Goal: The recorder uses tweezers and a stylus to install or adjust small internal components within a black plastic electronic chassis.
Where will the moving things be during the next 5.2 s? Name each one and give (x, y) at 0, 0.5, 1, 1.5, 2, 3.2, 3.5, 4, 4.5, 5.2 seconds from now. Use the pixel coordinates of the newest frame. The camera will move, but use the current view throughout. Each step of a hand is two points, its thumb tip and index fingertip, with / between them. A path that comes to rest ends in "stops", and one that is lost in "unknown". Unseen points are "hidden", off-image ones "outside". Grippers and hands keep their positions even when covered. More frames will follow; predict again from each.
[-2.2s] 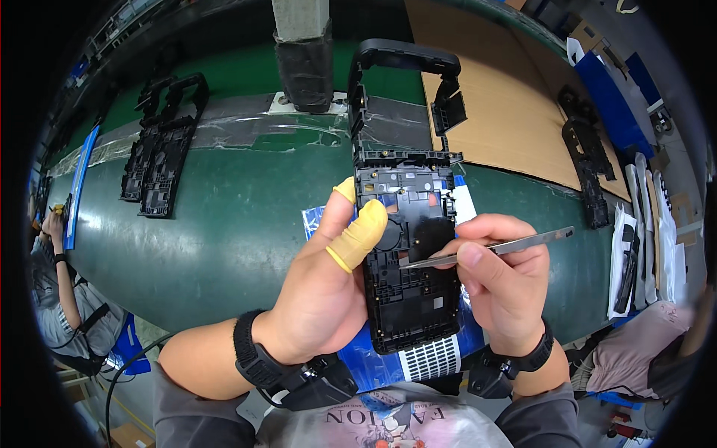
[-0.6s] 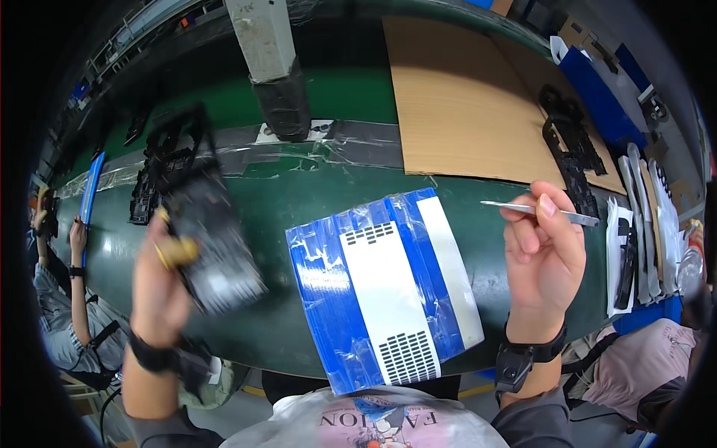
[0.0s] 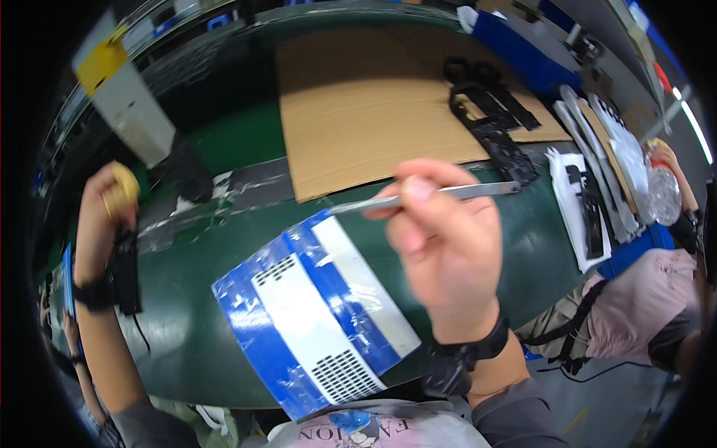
metal tweezers: (428, 196) (518, 185) (437, 209) (332, 228) (329, 245) (309, 299) (331, 237) (337, 228) (312, 291) (342, 225)
black plastic chassis: (493, 137) (486, 113) (278, 111) (181, 244) (188, 259) (220, 271) (150, 259) (162, 256) (215, 277) (197, 265)
left hand: (135, 190)/(139, 188) (503, 138)/(489, 135) (280, 114)/(283, 88) (156, 248)/(172, 225) (173, 264)/(189, 240) (220, 307)/(229, 252) (187, 325)/(140, 247) (131, 276)/(155, 241) (193, 281)/(224, 255) (180, 274)/(196, 249)
right hand: (418, 184)/(402, 167) (540, 178)/(518, 138) (432, 200)/(419, 175) (309, 240)/(304, 232) (321, 248)/(311, 234) (298, 314)/(283, 289) (318, 237)/(312, 217) (315, 239)/(310, 227) (309, 291)/(296, 263) (322, 232)/(320, 221)

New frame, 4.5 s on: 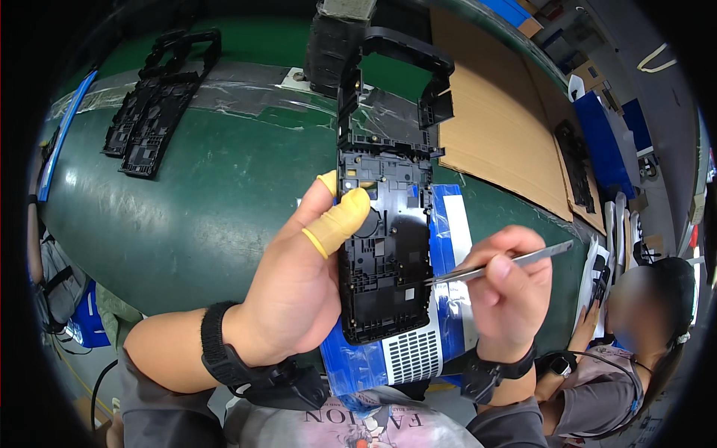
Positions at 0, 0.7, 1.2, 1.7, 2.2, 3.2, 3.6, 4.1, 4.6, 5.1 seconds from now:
metal tweezers: (500, 265) (483, 211) (479, 213) (475, 211) (489, 269) (527, 236) (538, 225) (552, 228) (609, 253) (627, 287)
black plastic chassis: (387, 196) (363, 167) (366, 174) (369, 174) (408, 218) (408, 219) (402, 220) (213, 13) hidden hidden
left hand: (360, 187)/(389, 174) (335, 164)/(356, 146) (340, 174)/(359, 157) (347, 179)/(361, 161) (388, 228)/(400, 196) (397, 249)/(402, 201) (374, 299)/(379, 205) outside/(222, 3) (339, 174)/(354, 147) (572, 192)/(574, 179)
right hand: (495, 264)/(493, 232) (464, 206)/(459, 194) (458, 208)/(452, 196) (452, 209)/(448, 196) (470, 271)/(467, 240) unknown

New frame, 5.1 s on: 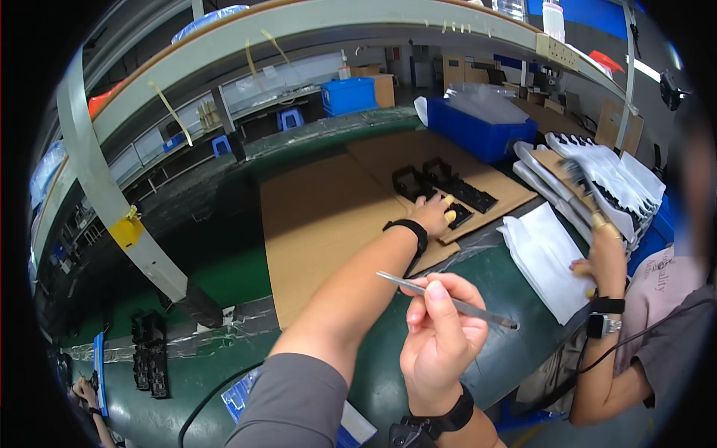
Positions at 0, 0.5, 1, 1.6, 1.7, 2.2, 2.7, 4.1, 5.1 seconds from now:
metal tweezers: (448, 301) (434, 289) hidden hidden hidden (468, 412) (400, 382) (354, 310) (324, 384)
black plastic chassis: (431, 197) (394, 230) (240, 326) (211, 397) (207, 397) (264, 384) (297, 366) (254, 354) (280, 360)
left hand: (448, 215)/(443, 201) (374, 241)/(367, 238) (218, 357)/(229, 334) (191, 415)/(204, 396) (191, 420)/(202, 399) (249, 404)/(256, 390) (290, 390)/(286, 362) (231, 366)/(238, 348) (258, 383)/(268, 352)
right hand: (437, 288)/(433, 277) (427, 277)/(422, 267) outside (433, 390)/(433, 388) (431, 396)/(432, 394) (464, 426)/(469, 427) (399, 386)/(397, 364) (340, 312)/(341, 307) (320, 389)/(313, 370)

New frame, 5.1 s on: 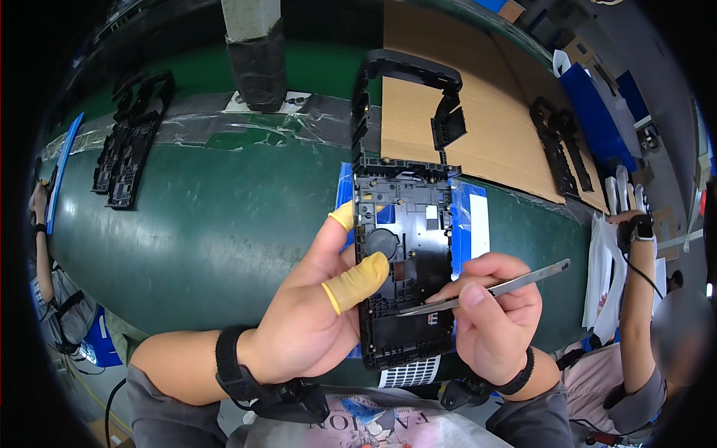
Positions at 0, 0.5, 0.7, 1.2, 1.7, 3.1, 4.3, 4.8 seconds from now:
metal tweezers: (484, 293) (481, 291) (480, 291) (513, 252) (489, 199) (476, 273) (613, 227) (575, 234)
black plastic chassis: (406, 218) (399, 214) (396, 216) (387, 192) (483, 145) (410, 226) (502, 43) hidden
black plastic chassis: hidden hidden hidden hidden hidden (548, 152) (547, 153) (508, 83)
left hand: (385, 255)/(386, 195) (386, 255)/(385, 197) (384, 258)/(386, 198) (374, 303)/(346, 181) (293, 170)/(324, 144) (372, 242)/(389, 209) (543, 131)/(524, 117) (529, 72)/(520, 55)
right hand: (470, 297)/(471, 263) (469, 295)/(468, 261) (466, 295)/(465, 262) (505, 252)/(498, 229) (471, 190)/(467, 183) (456, 275)/(452, 249) (619, 220)/(616, 207) (571, 225)/(570, 213)

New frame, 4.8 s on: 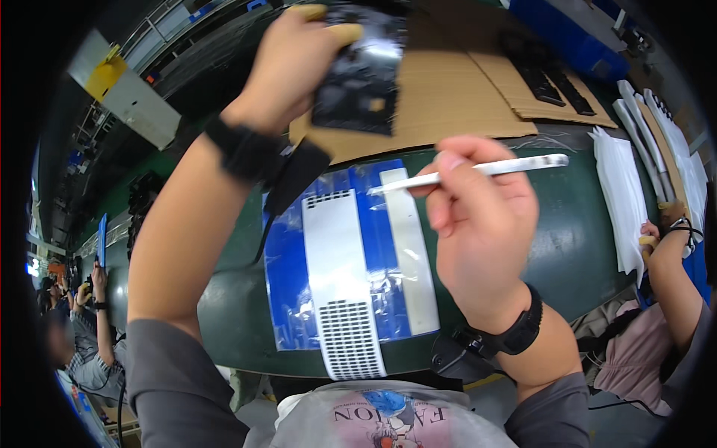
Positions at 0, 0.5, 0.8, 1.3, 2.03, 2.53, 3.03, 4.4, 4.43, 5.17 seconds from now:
metal tweezers: (470, 171) (367, 160) (373, 171) (357, 215) (331, 259) (377, 176) (384, 168) (333, 236) stops
black plastic chassis: (367, 50) (208, 201) (204, 195) (218, 215) (217, 224) (187, 194) (167, 193) (216, 219) stops
left hand: (360, 30)/(355, 19) (194, 181)/(226, 174) (200, 193)/(230, 183) (228, 210)/(262, 198) (226, 219)/(271, 208) (246, 279)/(226, 188) (184, 204)/(217, 177) (232, 222)/(272, 204) stops
right hand: (451, 163)/(448, 148) (345, 167)/(344, 166) (348, 177)/(348, 171) (335, 216)/(333, 198) (314, 273)/(306, 247) (360, 173)/(356, 160) (358, 175)/(358, 165) (313, 242)/(310, 221) (313, 241)/(310, 220) (316, 237)/(311, 220)

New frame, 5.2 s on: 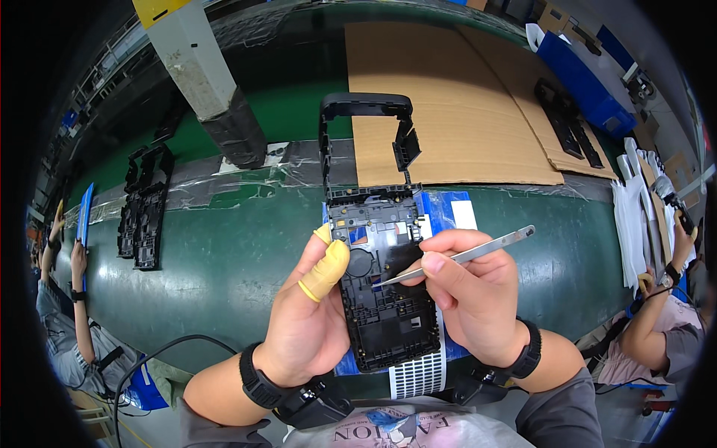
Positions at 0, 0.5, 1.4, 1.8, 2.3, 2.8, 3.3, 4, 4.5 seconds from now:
metal tweezers: (455, 261) (486, 248) (539, 222) (600, 199) (596, 207) (572, 211) (440, 199) (475, 254) (451, 293)
black plastic chassis: (376, 240) (376, 239) (341, 75) (328, 64) (328, 64) (328, 64) hidden hidden hidden
black plastic chassis: hidden (536, 133) (536, 133) (536, 133) (538, 132) (492, 93) (323, 207) (338, 225) (351, 237)
left hand: (336, 237)/(372, 221) (337, 236)/(370, 222) (321, 61)/(317, 68) (511, 113)/(490, 102) (524, 117)/(498, 112) (490, 78)/(474, 66) (268, 186)/(302, 176) (303, 229)/(332, 206) (312, 245)/(346, 219)

